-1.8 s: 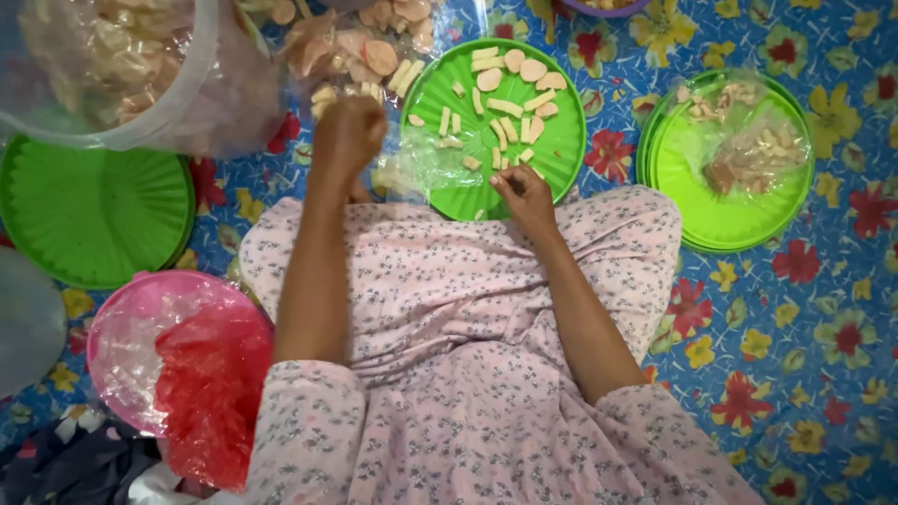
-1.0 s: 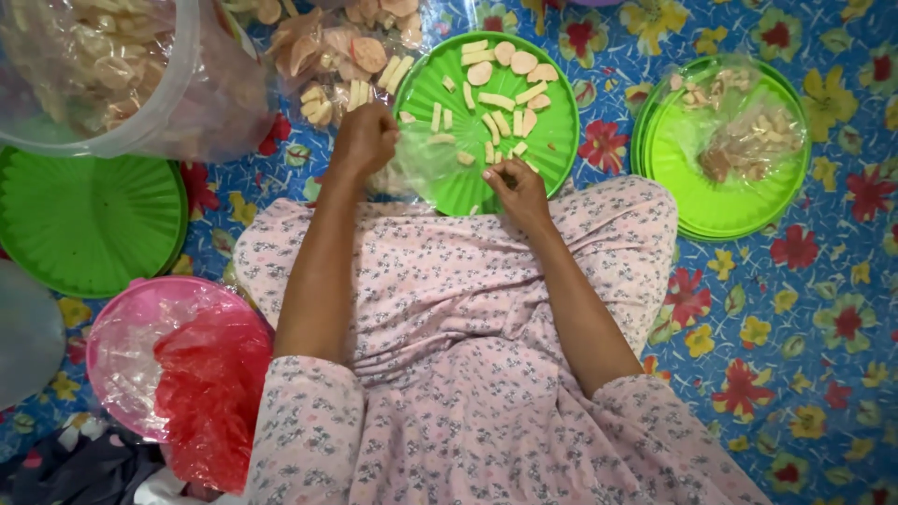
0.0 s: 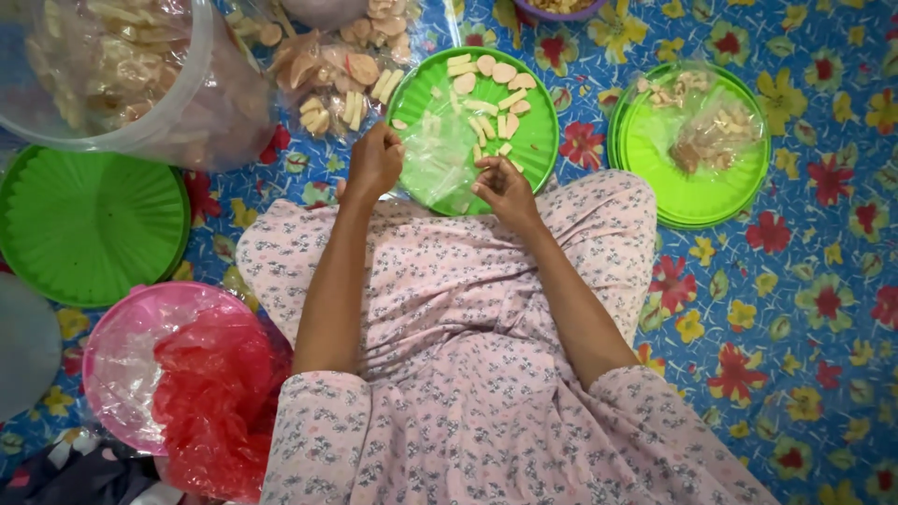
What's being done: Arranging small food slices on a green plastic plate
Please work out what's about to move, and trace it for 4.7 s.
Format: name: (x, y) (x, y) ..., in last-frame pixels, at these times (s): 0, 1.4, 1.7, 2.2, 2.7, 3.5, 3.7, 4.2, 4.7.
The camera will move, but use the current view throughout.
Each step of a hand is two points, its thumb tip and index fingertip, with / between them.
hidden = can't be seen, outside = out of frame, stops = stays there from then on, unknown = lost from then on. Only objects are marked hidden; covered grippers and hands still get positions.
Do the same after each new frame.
stack of clear plastic bags: (436, 157) (454, 163) (459, 165) (456, 164) (458, 160) (460, 162) (417, 138) (370, 152) (370, 152)
small clear plastic bag: hidden hidden hidden hidden hidden hidden (497, 168) (479, 174) (461, 143)
left hand: (402, 150)/(399, 147) (429, 141)/(427, 136) (442, 158)/(445, 152) (426, 160)/(435, 149) (432, 166)/(421, 127) (445, 162)/(440, 140) (410, 137)/(395, 106) (473, 160)/(454, 122) (436, 135)/(432, 131)
right hand: (472, 189)/(478, 163) (482, 158)/(481, 146) (471, 169)/(478, 152) (482, 171)/(487, 166) (533, 143)/(534, 145) (529, 141)/(529, 144) (528, 144)/(526, 147) (494, 156)/(498, 155) (488, 162)/(486, 154)

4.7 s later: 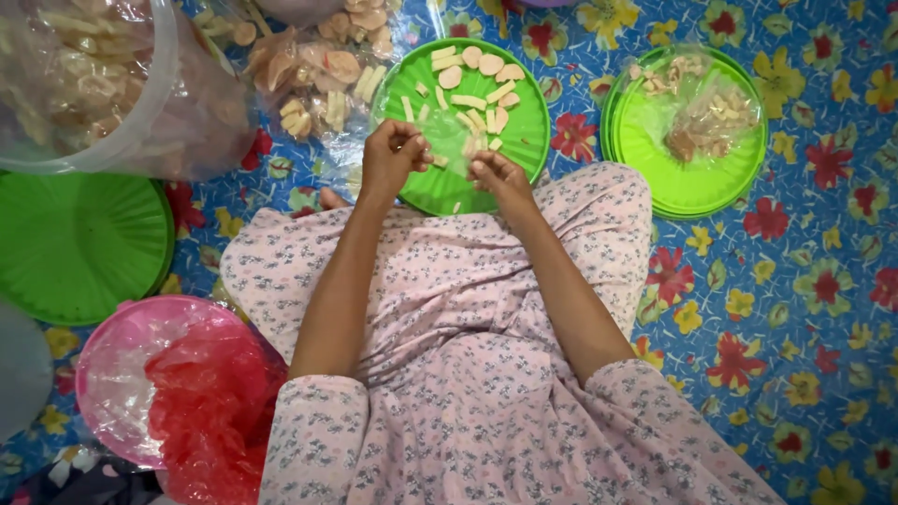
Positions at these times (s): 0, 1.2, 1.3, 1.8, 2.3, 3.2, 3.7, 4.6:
small clear plastic bag: (446, 144) (457, 166) (459, 165) (457, 186) (463, 183) (444, 138) (449, 149) (452, 159)
pale yellow snack stick: hidden hidden hidden hidden hidden (473, 125) (470, 147) (463, 161)
left hand: (420, 137)/(415, 134) (449, 160)/(445, 157) (452, 161)/(446, 160) (459, 174)/(449, 171) (458, 187)/(462, 158) (439, 147)/(440, 130) (444, 154)/(444, 138) (448, 166)/(449, 150)
right hand: (475, 164)/(473, 154) (466, 164)/(471, 163) (466, 163)/(472, 163) (467, 188)/(456, 180) (478, 185)/(468, 181) (475, 133)/(479, 119) (475, 156)/(477, 143) (469, 166)/(469, 154)

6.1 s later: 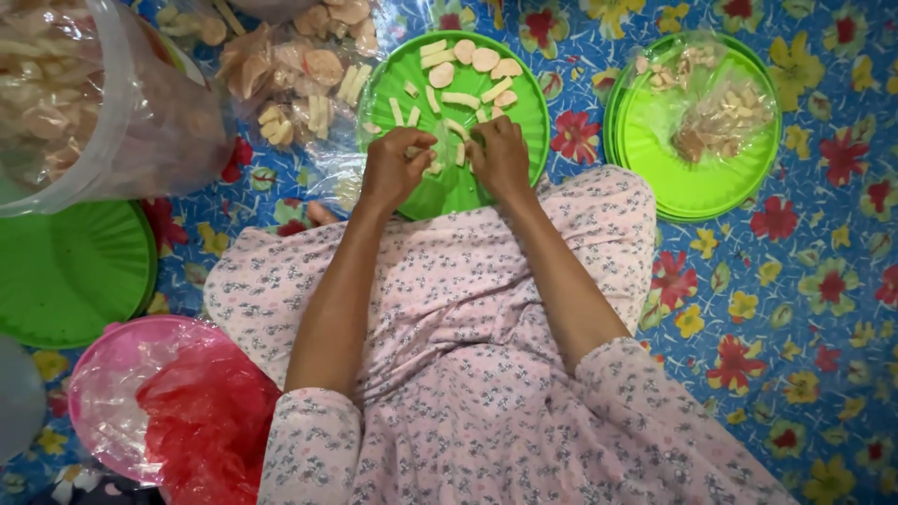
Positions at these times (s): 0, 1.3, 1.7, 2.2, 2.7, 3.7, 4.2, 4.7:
small clear plastic bag: (439, 149) (441, 167) (445, 170) (441, 166) (443, 168) (443, 172) (444, 180) (446, 179)
pale yellow snack stick: (457, 130) (468, 161) (465, 162) (467, 158) (460, 158) (464, 170) (452, 178) (443, 180)
left hand: (434, 157)/(436, 142) (434, 175)/(439, 147) (439, 183)/(446, 151) (432, 175)/(436, 131) (432, 173)/(445, 139) (431, 188)/(447, 151) (449, 189)/(448, 165) (446, 170)/(446, 163)
right hand: (468, 147)/(471, 135) (479, 169)/(481, 162) (477, 169)/(478, 160) (480, 165)/(481, 158) (473, 165)/(472, 157) (472, 174)/(473, 168) (465, 182)/(462, 172) (452, 182)/(455, 166)

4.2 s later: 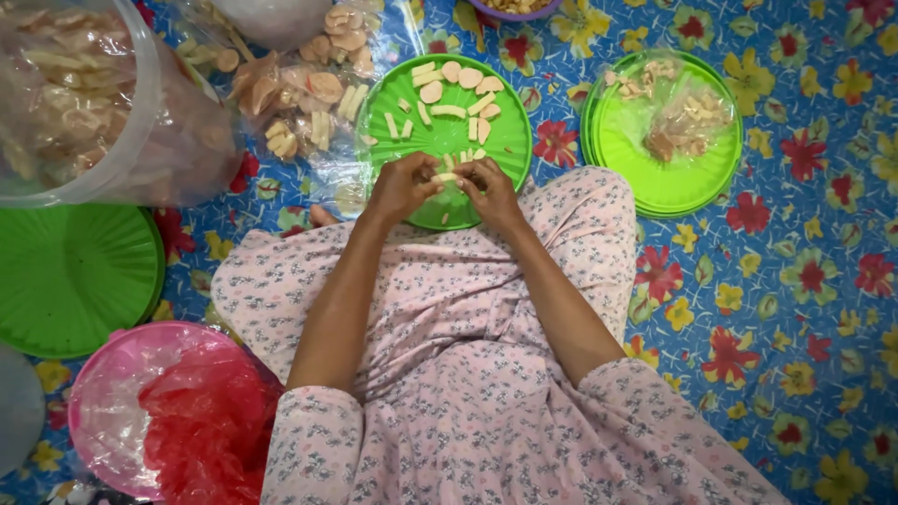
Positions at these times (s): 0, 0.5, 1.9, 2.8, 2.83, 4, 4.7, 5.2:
pale yellow snack stick: (445, 177) (437, 179) (425, 178) (425, 183) (426, 182) hidden hidden (430, 192)
short pale snack stick: (478, 154) (478, 154) (480, 156) (465, 167) (465, 167) (449, 164) (448, 164) (443, 178)
left hand: (443, 188)/(441, 166) (439, 171)/(439, 165) (427, 168)/(430, 144) (431, 169)/(430, 146) (432, 170)/(431, 146) (442, 170)/(437, 153) (444, 177)/(444, 160) (443, 178)/(443, 163)
right hand: (457, 181)/(454, 171) (445, 180)/(448, 165) (484, 161)/(486, 152) (462, 170)/(466, 157) (461, 170)/(464, 156) (447, 168)/(450, 156) (450, 169)/(453, 162) (444, 190)/(450, 172)

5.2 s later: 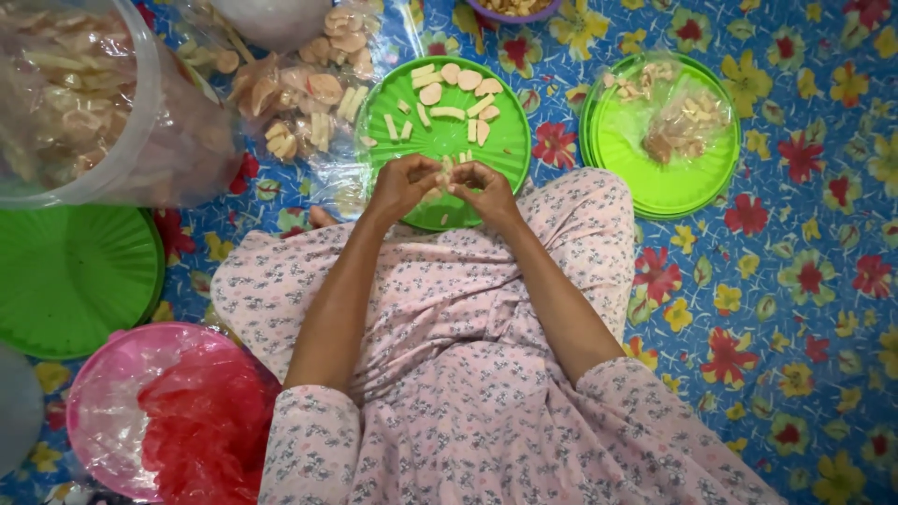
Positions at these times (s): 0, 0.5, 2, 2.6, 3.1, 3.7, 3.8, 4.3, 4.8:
small clear plastic bag: (439, 184) (442, 183) (437, 184) (428, 183) (292, 151) (85, 101) (110, 116) (105, 112) (47, 166)
left hand: (443, 180)/(443, 165) (448, 187)/(447, 165) (438, 171)/(435, 166) (430, 170)/(422, 172) outside (94, 122)/(58, 71) (102, 138)/(74, 83) (103, 132)/(78, 82) (125, 74)/(125, 64)
right hand: (444, 191)/(450, 173) (444, 189)/(446, 179) (442, 184)/(444, 178) (450, 184)/(461, 195) (446, 189)/(446, 188) stops

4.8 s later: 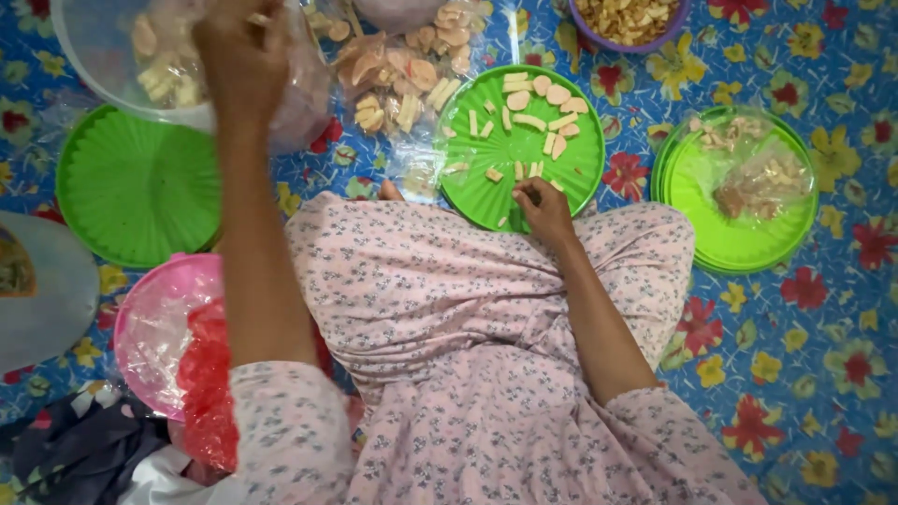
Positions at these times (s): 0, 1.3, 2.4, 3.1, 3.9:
small clear plastic bag: hidden hidden (485, 138) (519, 161) (522, 188)
left hand: (278, 11)/(283, 3) (427, 181)/(431, 147) (469, 144)/(465, 136) (509, 165)/(501, 161) (525, 187)/(521, 178)

